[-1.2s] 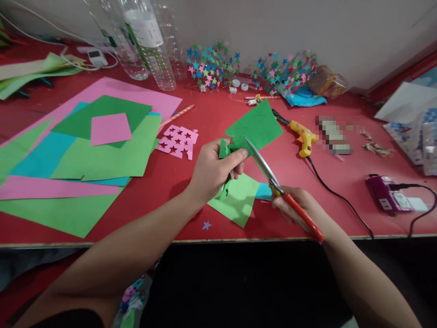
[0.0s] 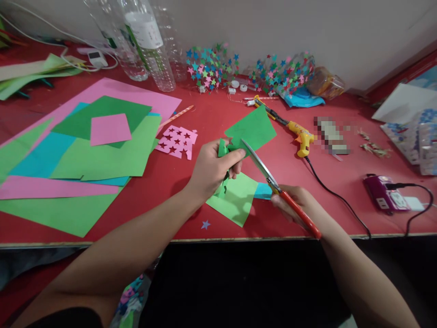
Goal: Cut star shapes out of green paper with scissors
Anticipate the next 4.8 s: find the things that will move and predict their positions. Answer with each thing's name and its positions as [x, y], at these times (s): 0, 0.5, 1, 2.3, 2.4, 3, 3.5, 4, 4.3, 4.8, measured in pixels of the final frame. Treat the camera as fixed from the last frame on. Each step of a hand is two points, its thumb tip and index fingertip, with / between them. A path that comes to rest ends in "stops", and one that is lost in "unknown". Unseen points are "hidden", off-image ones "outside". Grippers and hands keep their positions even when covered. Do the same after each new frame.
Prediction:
green paper strip with star cutouts: [244, 137] [244, 136] [244, 137] [236, 141] [236, 141] [240, 139] [248, 129] [226, 138] [220, 134] [219, 133]
left hand: [245, 151]/[238, 166] [243, 149]/[239, 159] [244, 147]/[238, 153] [247, 147]/[243, 163] [247, 147]/[243, 163] [249, 151]/[239, 163] [272, 170]/[261, 161] [241, 142]/[244, 158] [237, 137]/[236, 154] [236, 136]/[232, 151]
right hand: [265, 199]/[282, 208] [265, 199]/[279, 205] [273, 196]/[272, 209] [260, 197]/[264, 212] [260, 197]/[265, 212] [272, 201]/[284, 214] [273, 193]/[267, 208] [257, 195]/[265, 210] [257, 197]/[266, 213] [262, 197]/[270, 211]

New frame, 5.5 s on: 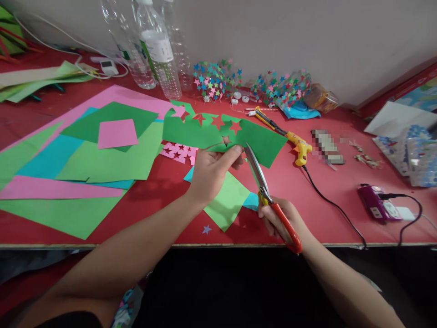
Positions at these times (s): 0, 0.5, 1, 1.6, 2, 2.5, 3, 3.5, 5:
green paper strip with star cutouts: [223, 133] [227, 132] [228, 133] [230, 135] [230, 136] [231, 136] [231, 137] [228, 142] [229, 151]
left hand: [241, 146]/[240, 160] [242, 149]/[241, 167] [241, 150]/[238, 168] [243, 152]/[238, 170] [243, 152]/[238, 169] [244, 151]/[240, 168] [243, 151]/[240, 166] [241, 151]/[236, 170] [245, 154]/[239, 176]
right hand: [257, 206]/[264, 220] [264, 208]/[264, 220] [263, 205]/[270, 220] [261, 205]/[271, 220] [261, 206]/[271, 219] [261, 204]/[271, 217] [262, 204]/[270, 217] [267, 207]/[265, 220] [261, 205]/[269, 220]

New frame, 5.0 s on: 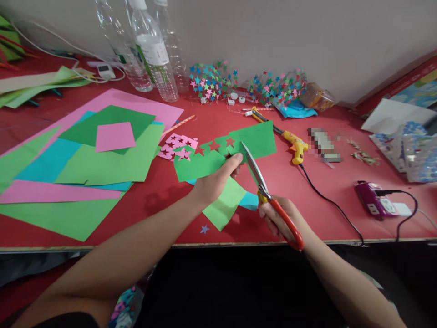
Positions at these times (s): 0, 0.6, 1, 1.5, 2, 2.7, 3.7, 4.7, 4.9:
green paper strip with star cutouts: [224, 151] [236, 136] [238, 130] [243, 130] [247, 128] [252, 133] [250, 137] [238, 139] [237, 136]
left hand: [240, 154]/[234, 175] [239, 151]/[239, 160] [234, 148]/[233, 157] [235, 150]/[235, 159] [236, 150]/[234, 159] [238, 153]/[230, 164] [238, 153]/[233, 163] [238, 154]/[236, 162] [239, 155]/[236, 164]

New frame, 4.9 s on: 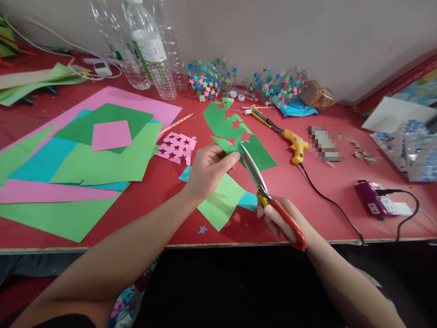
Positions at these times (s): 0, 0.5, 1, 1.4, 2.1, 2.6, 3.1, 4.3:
green paper strip with star cutouts: [236, 135] [235, 136] [247, 133] [252, 129] [266, 147] [266, 150] [262, 149] [254, 145]
left hand: [237, 154]/[235, 163] [238, 154]/[234, 163] [232, 148]/[228, 157] [236, 148]/[237, 157] [234, 152]/[233, 161] stops

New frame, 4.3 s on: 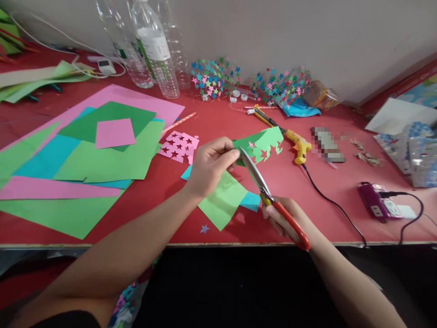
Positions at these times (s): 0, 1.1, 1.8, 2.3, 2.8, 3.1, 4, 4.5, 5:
green paper strip with star cutouts: [258, 145] [255, 142] [262, 139] [257, 154] [252, 155] [251, 154] stops
left hand: [237, 152]/[235, 162] [241, 156]/[235, 164] [238, 153]/[233, 161] [239, 147]/[239, 153] [238, 151]/[239, 156] stops

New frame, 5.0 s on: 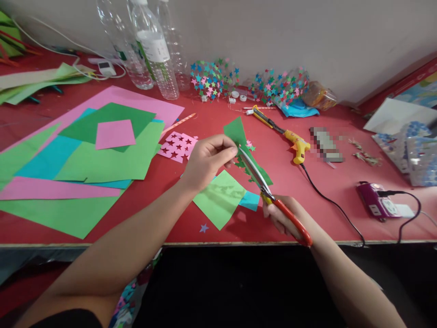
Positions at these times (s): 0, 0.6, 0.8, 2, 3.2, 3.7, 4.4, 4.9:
scissors with red and yellow handles: [268, 194] [271, 195] [271, 194] [263, 193] [273, 181] [295, 165] [295, 168] [302, 172]
green paper strip with star cutouts: [247, 153] [249, 155] [249, 156] [258, 157] [247, 177] [247, 177] [247, 177] [239, 180]
left hand: [236, 151]/[236, 156] [239, 154]/[237, 161] [238, 154]/[236, 161] [237, 151]/[238, 155] [238, 153]/[238, 156] [241, 157]/[239, 159] [241, 162]/[240, 153] [231, 167]/[235, 168]
right hand: [262, 206]/[270, 218] [268, 206]/[271, 217] [266, 207]/[273, 218] [257, 202]/[262, 218] [269, 187]/[265, 203] [288, 169]/[279, 182] [287, 170]/[280, 182] [289, 169]/[286, 179]

